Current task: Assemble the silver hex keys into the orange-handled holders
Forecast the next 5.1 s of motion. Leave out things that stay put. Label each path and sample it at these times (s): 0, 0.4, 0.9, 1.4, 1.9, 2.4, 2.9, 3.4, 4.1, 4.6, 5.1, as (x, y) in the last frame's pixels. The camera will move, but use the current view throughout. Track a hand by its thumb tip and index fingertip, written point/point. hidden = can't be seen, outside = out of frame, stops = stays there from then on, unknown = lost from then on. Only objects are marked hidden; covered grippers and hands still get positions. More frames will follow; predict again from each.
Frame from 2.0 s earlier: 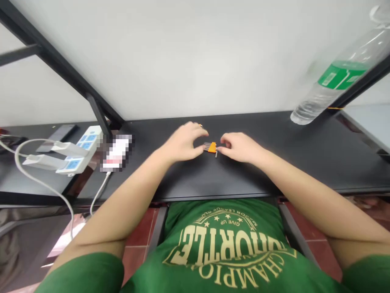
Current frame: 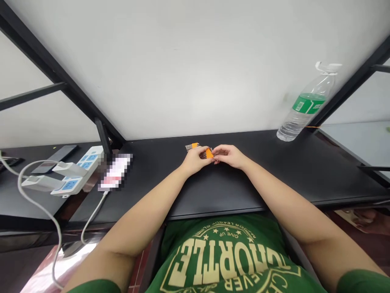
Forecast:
large silver hex key: hidden hidden (210, 159) (212, 159) (218, 156) (223, 157) (222, 157) (222, 157) (219, 158) stops
right hand: (213, 160)/(213, 154) (211, 152)/(217, 153) (217, 159)/(216, 153) (213, 157)/(214, 154) (221, 152)/(224, 157) (223, 150)/(226, 150) (216, 155)/(215, 151) (226, 150)/(223, 148) (225, 158)/(224, 160) (217, 155)/(217, 152) (225, 153)/(222, 150)

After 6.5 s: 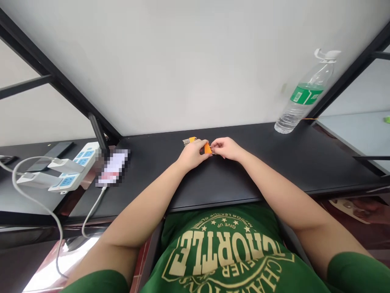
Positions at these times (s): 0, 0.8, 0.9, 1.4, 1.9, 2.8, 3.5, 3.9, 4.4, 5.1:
right hand: (213, 150)/(212, 151) (219, 157)/(220, 154) (219, 156)/(223, 154) (224, 156)/(219, 154) (212, 146)/(212, 149) (222, 150)/(223, 150) (222, 155)/(222, 153) (212, 148)/(211, 150) (218, 145)/(218, 149) (215, 149)/(211, 151)

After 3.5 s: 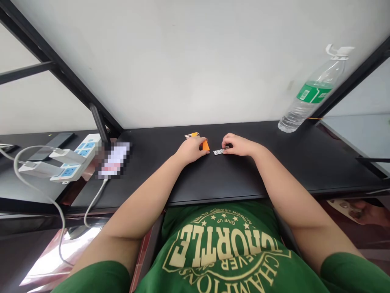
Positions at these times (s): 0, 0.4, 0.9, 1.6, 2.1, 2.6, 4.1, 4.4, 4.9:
right hand: (224, 152)/(224, 150) (214, 144)/(213, 146) (221, 142)/(220, 145) (217, 145)/(213, 147) (224, 149)/(221, 151) (227, 155)/(222, 150) (212, 141)/(212, 144) (216, 140)/(217, 143) (218, 144)/(216, 145)

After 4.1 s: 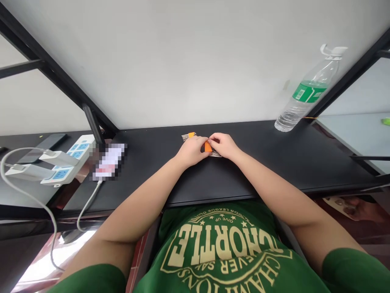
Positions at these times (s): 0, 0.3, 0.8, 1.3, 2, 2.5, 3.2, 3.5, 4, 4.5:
orange hex key holder: (208, 147) (205, 145) (197, 141) stops
large silver hex key: hidden hidden hidden hidden (212, 157) (212, 154) (210, 143) (211, 144) (206, 147) (204, 148)
left hand: (209, 153)/(209, 144) (205, 150)/(208, 141) (200, 147)/(199, 140) (201, 147)/(199, 139) (203, 149)/(202, 139) (202, 149)/(203, 139) (203, 148)/(202, 138) (203, 149)/(202, 142) (204, 149)/(203, 142) (202, 147)/(202, 139)
right hand: (209, 141)/(209, 145) (213, 140)/(215, 143) (215, 144)/(214, 145) (215, 156)/(216, 155) (222, 157)/(221, 161) (220, 152)/(220, 156) (218, 144)/(218, 147) (218, 144)/(219, 147) (208, 151)/(213, 150) (221, 157)/(222, 157)

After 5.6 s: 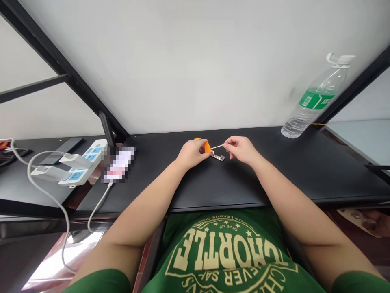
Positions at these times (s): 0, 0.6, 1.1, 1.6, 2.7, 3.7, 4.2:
medium silver hex key: hidden hidden (217, 157) (217, 150) (218, 149) (218, 151) (217, 152)
right hand: (221, 146)/(225, 149) (216, 148)/(218, 154) (225, 162)/(226, 165) (226, 156)/(226, 155) (226, 153)/(226, 151) (224, 151)/(223, 152) (219, 153)/(219, 151)

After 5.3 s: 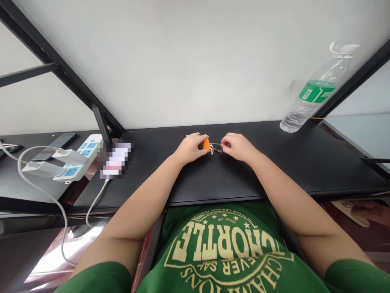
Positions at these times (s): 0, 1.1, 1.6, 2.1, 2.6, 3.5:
right hand: (224, 147)/(223, 149) (213, 151)/(215, 147) (219, 151)/(219, 151) (213, 151)/(214, 148) (219, 156)/(220, 157) (224, 141)/(220, 146)

